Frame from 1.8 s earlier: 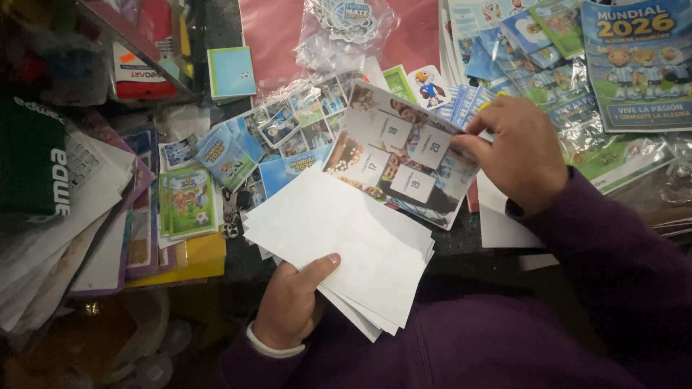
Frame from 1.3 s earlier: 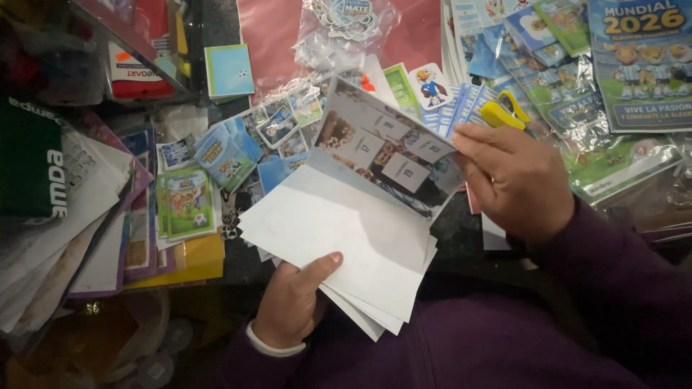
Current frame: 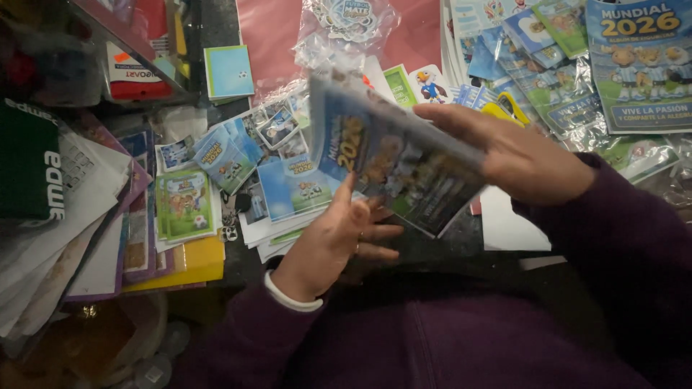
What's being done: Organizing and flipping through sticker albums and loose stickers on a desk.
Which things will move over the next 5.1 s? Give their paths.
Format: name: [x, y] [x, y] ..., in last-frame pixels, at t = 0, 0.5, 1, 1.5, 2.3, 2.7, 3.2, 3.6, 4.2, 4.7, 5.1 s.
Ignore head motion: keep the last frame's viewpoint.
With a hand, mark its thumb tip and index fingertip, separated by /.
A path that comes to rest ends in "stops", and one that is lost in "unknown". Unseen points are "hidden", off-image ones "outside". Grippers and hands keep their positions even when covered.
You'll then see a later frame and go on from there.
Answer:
Mundial 2026 sticker album (stack of sheets): [398, 157] [384, 153] [378, 166] [378, 157] [379, 156] [381, 154] [379, 164] [383, 164] [375, 166] stops
left hand: [355, 202]/[358, 169] [382, 227]/[369, 182] [308, 179]/[287, 145] [318, 177]/[313, 160] [327, 187]/[326, 167] [325, 189]/[327, 164] [319, 180]/[310, 152] [305, 169]/[308, 160] [312, 179]/[309, 157] [315, 182]/[309, 162] [314, 193]/[259, 143]
right hand: [463, 162]/[422, 115] [430, 177]/[424, 144] [445, 156]/[437, 149] [436, 148]/[439, 128] [436, 160]/[425, 146] [447, 159]/[438, 129] [436, 167]/[425, 152] [435, 169]/[422, 152] [453, 151]/[441, 111] [439, 153]/[434, 133] [434, 155]/[426, 141]

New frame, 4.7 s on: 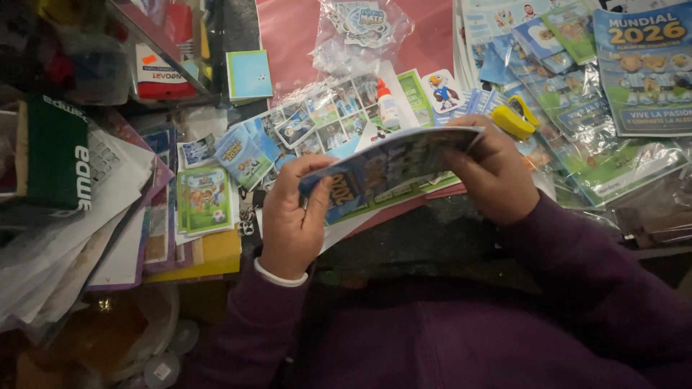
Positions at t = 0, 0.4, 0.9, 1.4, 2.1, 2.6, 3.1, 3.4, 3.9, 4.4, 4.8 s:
Mundial 2026 sticker album (stack of sheets): [387, 168] [387, 168] [383, 168] [386, 158] [392, 171] [397, 169] [393, 160] [390, 153] [391, 138] [374, 122] [374, 125]
left hand: [329, 180]/[324, 161] [327, 191]/[276, 142] [336, 197]/[323, 175] [337, 194]/[331, 177] [336, 199]/[352, 177] [348, 199]/[365, 193] [352, 187]/[361, 190] [347, 185]/[357, 181] [358, 182]/[362, 173] [348, 170]/[350, 163] [349, 171]/[350, 160]
right hand: [448, 154]/[442, 135] [442, 157]/[434, 144] [441, 164]/[429, 149] [441, 167]/[426, 149] [460, 166]/[449, 150] [467, 163]/[456, 143] [468, 173]/[467, 123] [458, 198]/[472, 126] [465, 177]/[484, 121] [504, 144]/[522, 112] [505, 134]/[526, 111]

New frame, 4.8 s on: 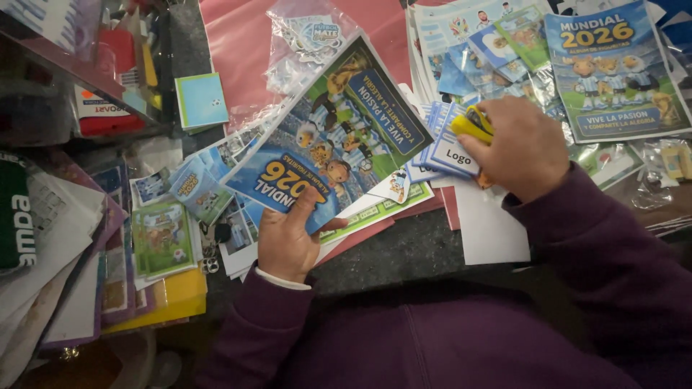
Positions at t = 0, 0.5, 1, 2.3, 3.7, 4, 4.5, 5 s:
Mundial 2026 sticker album (stack of sheets): [330, 140] [335, 145] [358, 160] [371, 169] [354, 169] [356, 156] [390, 129] [400, 126]
yellow stapler: [472, 125] [420, 183] [424, 189] [429, 197] [414, 205] [418, 195] [445, 176] [404, 210]
left hand: [308, 189]/[308, 177] [309, 194]/[311, 182] [321, 206]/[321, 186] [325, 219]/[333, 208] [431, 224]/[437, 207] [401, 239]/[419, 219] [321, 208]/[340, 196] [322, 201]/[344, 185]
right hand: [462, 138]/[481, 113] [432, 200]/[417, 173] [433, 199]/[414, 172] [436, 209]/[421, 182] [425, 215]/[406, 188] [431, 207]/[415, 187] [450, 190]/[433, 157] [411, 224]/[400, 203]

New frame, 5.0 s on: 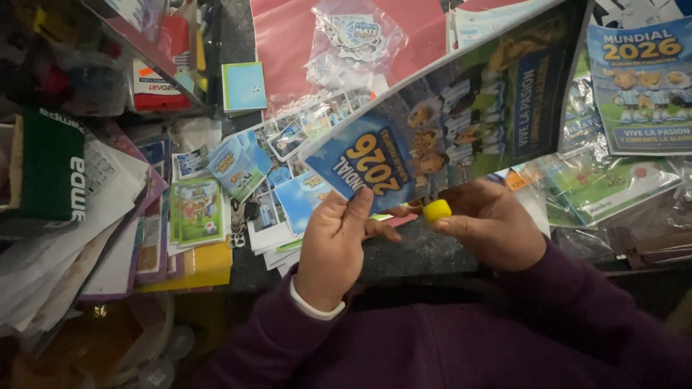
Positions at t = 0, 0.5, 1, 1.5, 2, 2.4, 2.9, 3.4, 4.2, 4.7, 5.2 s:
Mundial 2026 sticker album (stack of sheets): [449, 124] [490, 134] [500, 137] [494, 137] [495, 138] [493, 140] [479, 135] [447, 117] [410, 121] [415, 202] [407, 213]
yellow stapler: [437, 211] [444, 213] [436, 217] [437, 214] [438, 215] [440, 217] [436, 206] [426, 189] [581, 162] [586, 175] [606, 166]
left hand: [363, 190]/[384, 178] [373, 203]/[401, 198] [375, 205]/[401, 195] [371, 205]/[400, 195] [372, 207]/[402, 199] [411, 241]/[409, 201] [446, 231]/[435, 191] [431, 203]/[423, 175] [364, 173]/[377, 163] [360, 167]/[362, 162] [372, 237]/[370, 214]
right hand: [443, 225]/[433, 204] [447, 231]/[433, 204] [441, 233]/[425, 200] [441, 231]/[425, 203] [442, 232]/[426, 196] [445, 233]/[430, 193] [444, 219]/[428, 193] [432, 201]/[420, 191] [567, 177]/[582, 146] [549, 173]/[569, 149] [458, 241]/[468, 219]

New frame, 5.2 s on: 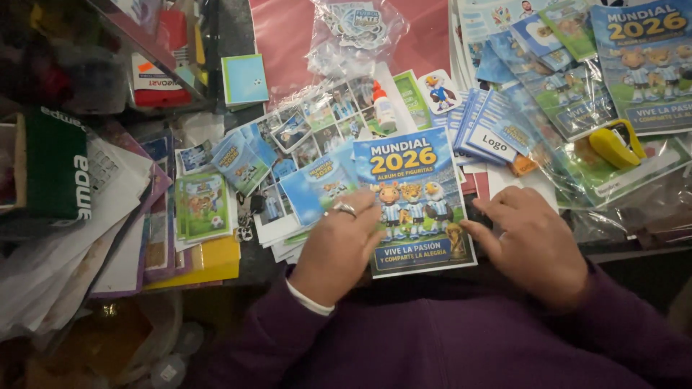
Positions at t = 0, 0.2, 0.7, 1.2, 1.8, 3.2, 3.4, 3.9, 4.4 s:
Mundial 2026 sticker album (stack of sheets): [414, 202] [415, 200] [414, 204] [385, 207] [385, 206] [380, 203] [383, 204] [393, 195] [415, 198]
left hand: [380, 228]/[377, 205] [387, 242]/[382, 216] [392, 211]/[388, 208] [304, 194]/[309, 205] [301, 186]/[308, 195] [284, 178]/[288, 181] [290, 176]/[311, 182] [296, 174]/[311, 179] [296, 181]/[334, 183]
right hand: [467, 228]/[476, 206] [458, 230]/[469, 212] [410, 290]/[403, 219] [415, 284]/[409, 237] [413, 277]/[407, 235] [355, 276]/[357, 191] [373, 258]/[377, 171] [495, 190]/[440, 144] [462, 185]/[452, 158]

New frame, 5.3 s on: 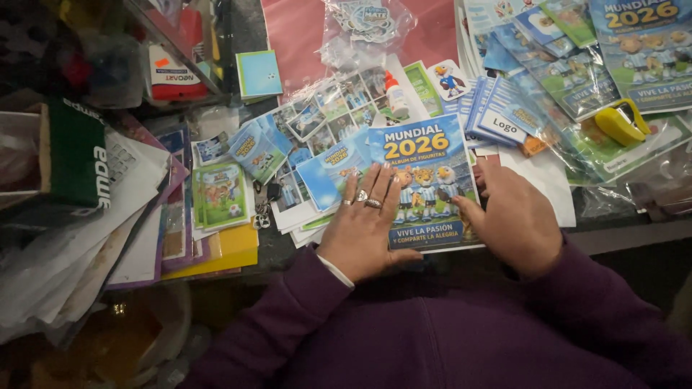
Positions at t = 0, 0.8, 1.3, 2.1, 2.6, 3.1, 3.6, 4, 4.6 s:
Mundial 2026 sticker album (stack of sheets): [424, 184] [433, 185] [457, 172] [445, 140] [632, 19] outside outside outside [296, 8]
left hand: [419, 255]/[394, 176] [425, 264]/[400, 178] [433, 254]/[393, 166] [416, 167]/[425, 150] [450, 192]/[453, 189] [450, 193]/[450, 212] [454, 195]/[451, 206] [456, 192]/[453, 196] [461, 191]/[456, 192]
right hand: [456, 198]/[473, 175] [472, 191]/[481, 148] [501, 182]/[503, 131] [511, 187]/[500, 184] [689, 114]/[677, 119] outside outside outside [328, 32]/[347, 4]

